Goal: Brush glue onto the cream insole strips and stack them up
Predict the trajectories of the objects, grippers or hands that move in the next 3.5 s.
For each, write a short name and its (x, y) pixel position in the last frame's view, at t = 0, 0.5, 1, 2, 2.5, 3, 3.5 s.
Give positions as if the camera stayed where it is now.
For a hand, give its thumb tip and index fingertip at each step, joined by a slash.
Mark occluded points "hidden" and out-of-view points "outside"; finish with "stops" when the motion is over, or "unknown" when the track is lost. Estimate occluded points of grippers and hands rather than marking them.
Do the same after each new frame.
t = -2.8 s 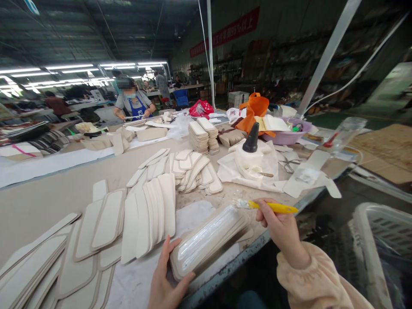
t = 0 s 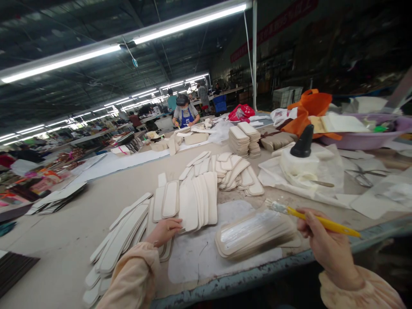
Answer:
yellow-handled glue brush: (312, 219) (315, 216) (314, 215) (279, 215) (274, 215) (272, 216) (288, 208)
cream insole strip: (188, 205) (170, 192) (189, 207) (249, 225) stops
left hand: (180, 229)/(183, 230) (153, 206)/(154, 207) (189, 232)/(183, 226) (216, 236)/(215, 238) (222, 244)/(215, 236) (223, 243)/(215, 234) (227, 242)/(217, 233)
right hand: (308, 214)/(299, 212) (310, 215)/(303, 207) (305, 216)/(300, 209) (264, 215)/(270, 209) (261, 216)/(265, 210) (261, 218)/(263, 210) (277, 210)/(280, 203)

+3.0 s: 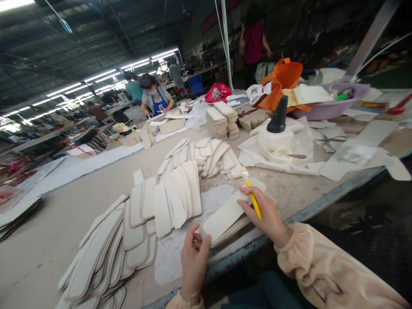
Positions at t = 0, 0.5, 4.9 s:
yellow-handled glue brush: (253, 198) (268, 187) (266, 175)
cream insole strip: (229, 212) (229, 213) (252, 215)
right hand: (243, 202)/(244, 194) (258, 190)/(259, 183) (250, 173)/(260, 172)

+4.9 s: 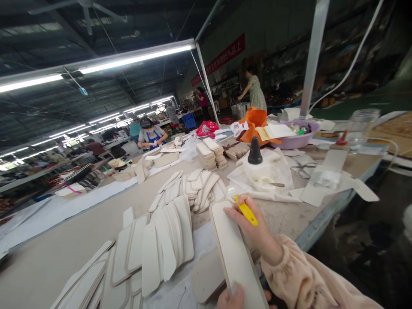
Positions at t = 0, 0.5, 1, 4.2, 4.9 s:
yellow-handled glue brush: (245, 209) (245, 204) (246, 205) (250, 249) (220, 276)
cream insole strip: (236, 255) (243, 263) (244, 264) hidden hidden
beige insole backing piece: (235, 257) (242, 265) (243, 266) hidden hidden
right hand: (230, 208)/(240, 206) (232, 208)/(242, 203) (232, 208)/(243, 204) (246, 248)/(240, 246) (214, 274)/(214, 283)

